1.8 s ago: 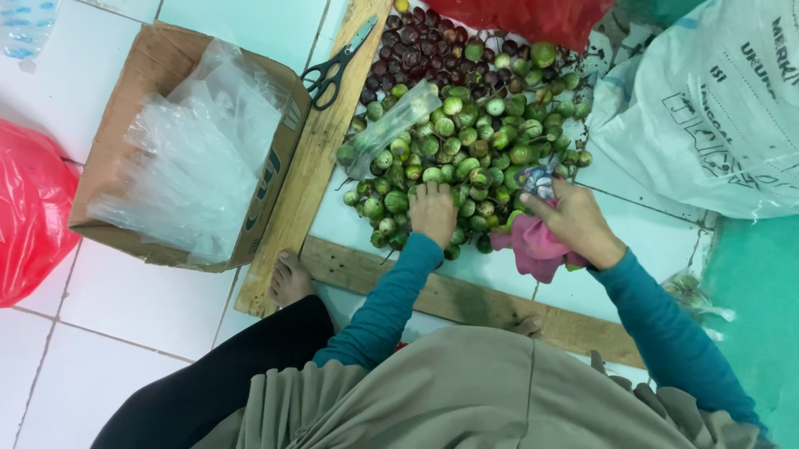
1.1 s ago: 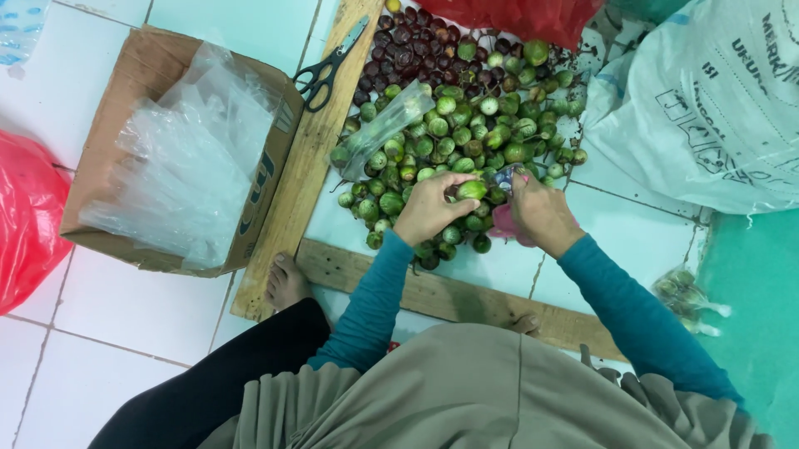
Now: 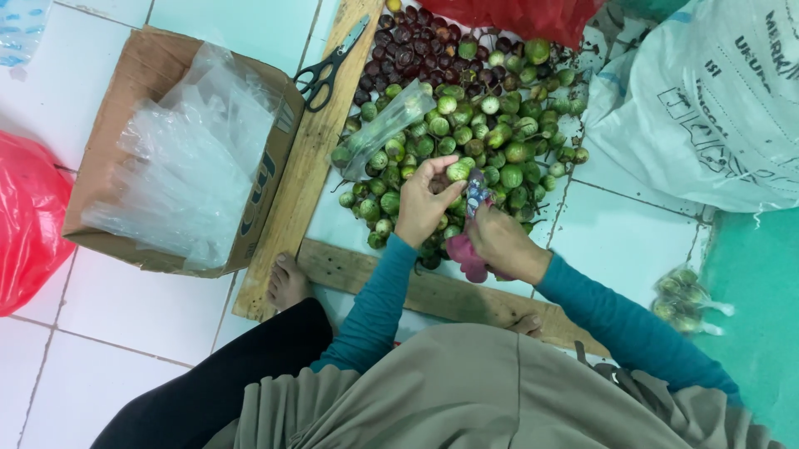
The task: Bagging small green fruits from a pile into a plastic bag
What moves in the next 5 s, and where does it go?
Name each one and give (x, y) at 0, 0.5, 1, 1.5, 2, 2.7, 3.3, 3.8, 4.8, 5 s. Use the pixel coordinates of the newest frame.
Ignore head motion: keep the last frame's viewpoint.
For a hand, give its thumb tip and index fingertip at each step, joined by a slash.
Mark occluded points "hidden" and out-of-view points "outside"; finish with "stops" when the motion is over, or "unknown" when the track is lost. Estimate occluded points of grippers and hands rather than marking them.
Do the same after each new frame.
pink cloth with patterned patch: (467, 243) (481, 234) (490, 226) (486, 230) (476, 226) (486, 230) (477, 224) (488, 233) (502, 218) (496, 230)
small green fruit: (458, 172) (465, 180) (462, 177) (467, 179) (468, 184) (470, 190) (468, 183) (466, 176) (483, 187) (476, 185)
left hand: (462, 185)/(454, 157) (469, 190)/(467, 163) (469, 178)/(468, 161) (465, 190)/(465, 165) (470, 187)/(460, 161) (488, 202)/(474, 168) (472, 189)/(463, 162) (480, 188)/(468, 159) (489, 201)/(471, 156) (488, 202)/(465, 148)
right hand: (467, 227)/(478, 226) (477, 207)/(487, 201) (487, 198)/(497, 195) (485, 201)/(491, 197) (478, 214)/(476, 200) (493, 205)/(489, 199) (485, 216)/(481, 206) (492, 209)/(497, 206) (515, 194)/(516, 181) (494, 214)/(497, 203)

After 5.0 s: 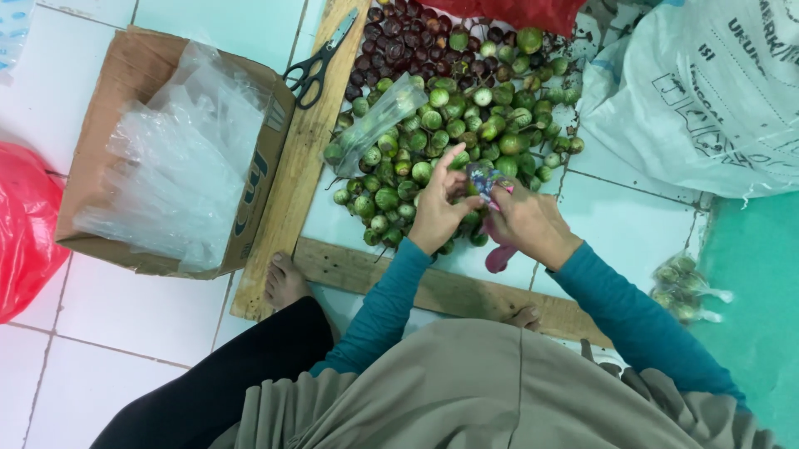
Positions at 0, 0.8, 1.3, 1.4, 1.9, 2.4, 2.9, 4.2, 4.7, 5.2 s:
pink cloth with patterned patch: (494, 226) (484, 234) (477, 231) (474, 226) (476, 226) (474, 227) (475, 232) (475, 229) (501, 218) (495, 221)
small green fruit: (473, 180) (447, 175) (451, 194) (449, 196) (456, 182) (456, 186) (457, 189) (466, 189) (467, 192) (472, 187)
left hand: (485, 197)/(461, 144) (438, 167)/(457, 164) (448, 171)/(464, 196) (442, 169)/(462, 189) (446, 161)/(470, 179) (441, 169)/(470, 190) (441, 165)/(475, 189) (452, 171)/(470, 196) (458, 169)/(473, 197) (468, 178)/(473, 193)
right hand: (492, 209)/(494, 198) (488, 223)/(495, 217) (479, 218)/(479, 212) (478, 219)/(478, 214) (483, 220)/(484, 224) (483, 222)/(483, 223) (481, 236)/(484, 241) (478, 230)/(484, 229) (509, 201)/(513, 201) (504, 206)/(506, 202)

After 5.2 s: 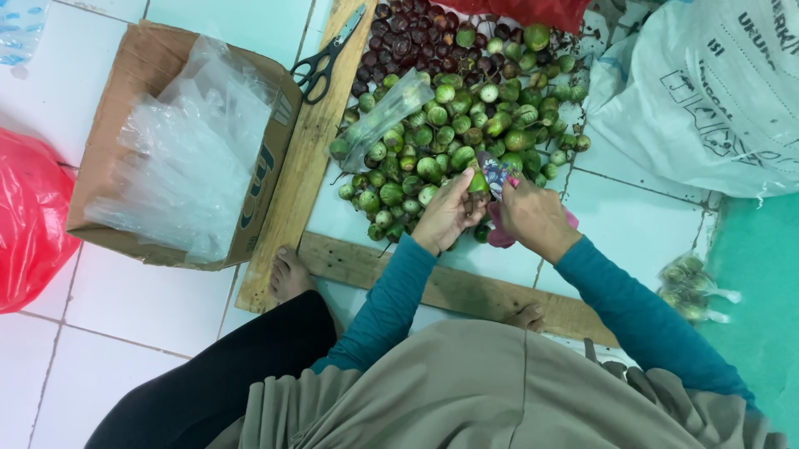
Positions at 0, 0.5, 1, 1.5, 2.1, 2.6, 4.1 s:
pink cloth with patterned patch: (498, 216) (488, 225) (495, 227) (499, 237) (484, 233) (494, 233) (496, 222)
left hand: (472, 172)/(476, 188) (463, 171)/(472, 171) (468, 170)/(482, 179) (467, 174)/(475, 168) (460, 173)/(470, 175) (466, 176)/(469, 159) (490, 193)/(461, 150)
right hand: (508, 201)/(510, 197) (495, 211)/(499, 209) (503, 207)/(514, 205) (497, 209)/(509, 209) (486, 222)/(487, 221) (498, 213)/(498, 207) (502, 200)/(510, 190)

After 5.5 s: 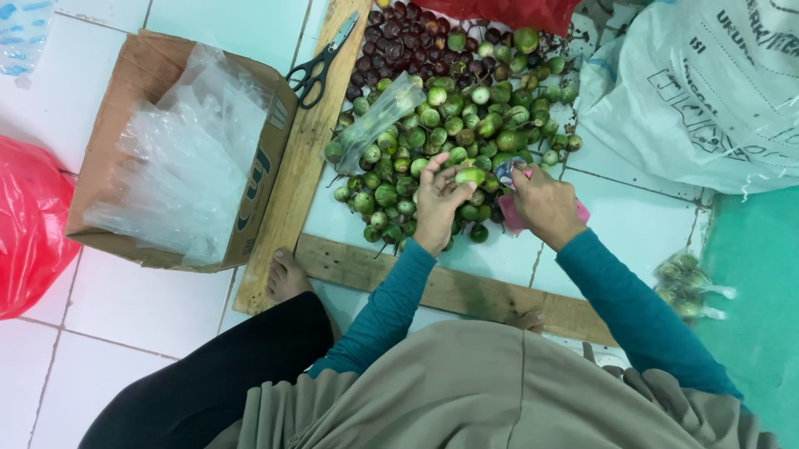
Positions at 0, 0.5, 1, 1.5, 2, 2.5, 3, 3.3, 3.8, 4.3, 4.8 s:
pink cloth with patterned patch: (512, 207) (490, 223) (500, 230) (498, 234) (505, 211) (494, 178) (411, 158) (374, 169) (370, 188) (447, 231) (438, 264)
small green fruit: (469, 178) (469, 181) (471, 199) (474, 190) (483, 170) (483, 140) (409, 117) (370, 136) hidden hidden hidden
clear plastic bag with fruit: (375, 121) (375, 121) (375, 121) (375, 121) (375, 121) (370, 129) (365, 136) (356, 156) (371, 137) (361, 148) (360, 140)
left hand: (473, 183)/(448, 154) (481, 194)/(452, 151) (483, 208)/(456, 150) (470, 188)/(474, 172) (479, 166)/(481, 161) (408, 117)/(411, 105) (368, 125)/(365, 126) (362, 159)/(356, 156) (360, 158)/(351, 155) (351, 154)/(340, 151) (351, 144)/(341, 139)
right hand: (518, 185)/(515, 176) (495, 203)/(500, 207) (508, 208)/(493, 201) (482, 214)/(505, 210) (495, 175)/(512, 178) (497, 130)/(515, 134) (428, 108)/(443, 116) (382, 126)/(397, 130) (371, 143)/(389, 158) (412, 218)/(450, 216) (423, 235)/(450, 234)

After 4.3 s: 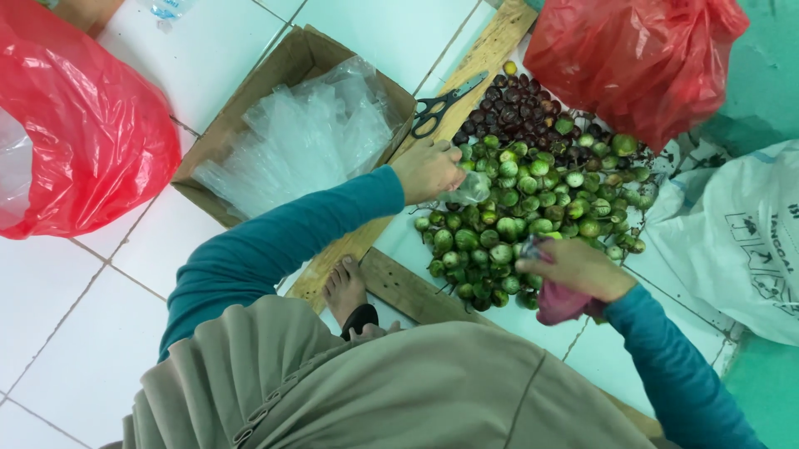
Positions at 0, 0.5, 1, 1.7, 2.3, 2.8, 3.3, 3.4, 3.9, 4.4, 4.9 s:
pink cloth with patterned patch: (561, 297) (511, 317) (495, 298) stops
small green fruit: hidden hidden hidden (498, 184) (497, 191) (488, 183) (496, 181) (492, 186) (484, 176) (476, 166) (483, 163)
clear plastic bag with fruit: (467, 188) (471, 181) (479, 170) (534, 162) (534, 167) (535, 168) (545, 166) (546, 166) (530, 165) (500, 123) (498, 124)
left hand: (452, 189)/(445, 183) (458, 181)/(452, 174) (474, 174)/(465, 168) (473, 214)/(478, 164) (459, 204)/(467, 191) (488, 224)/(479, 206) (480, 231)/(472, 202) (481, 223)/(475, 198) (496, 188)/(491, 189) (481, 147)/(481, 150) (493, 180)/(492, 162)
right hand: (512, 270)/(541, 278) (495, 283)/(516, 290) (450, 194)/(471, 169) (527, 172)/(516, 172) (527, 182)/(528, 187) (516, 180)/(516, 185) (537, 179)/(539, 183) (529, 179)/(531, 185) (512, 183)/(526, 191) (479, 199)/(526, 152) (490, 192)/(525, 163)

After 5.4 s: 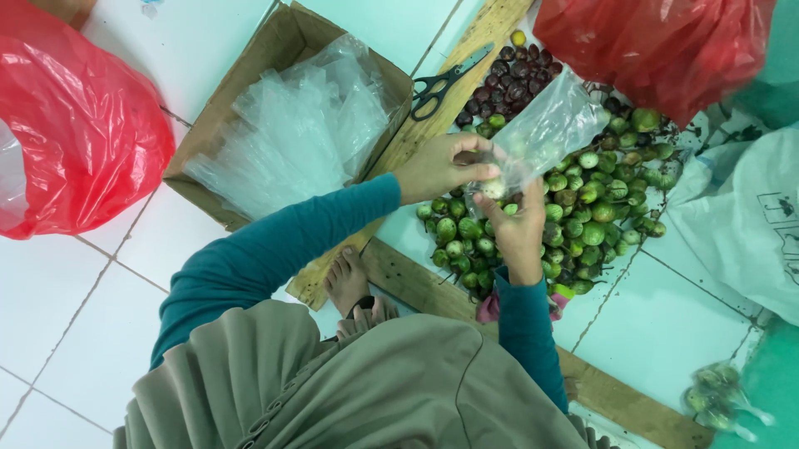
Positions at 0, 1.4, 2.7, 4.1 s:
clear plastic bag with fruit: (534, 137) (517, 123) (522, 169) (485, 216)
left hand: (501, 174)/(498, 155) (487, 162)/(474, 144) (490, 224)/(490, 168) (471, 251)/(458, 250)
right hand: (474, 194)/(511, 159) (477, 199)/(503, 187) (503, 190)/(517, 190) (498, 219)/(498, 203)

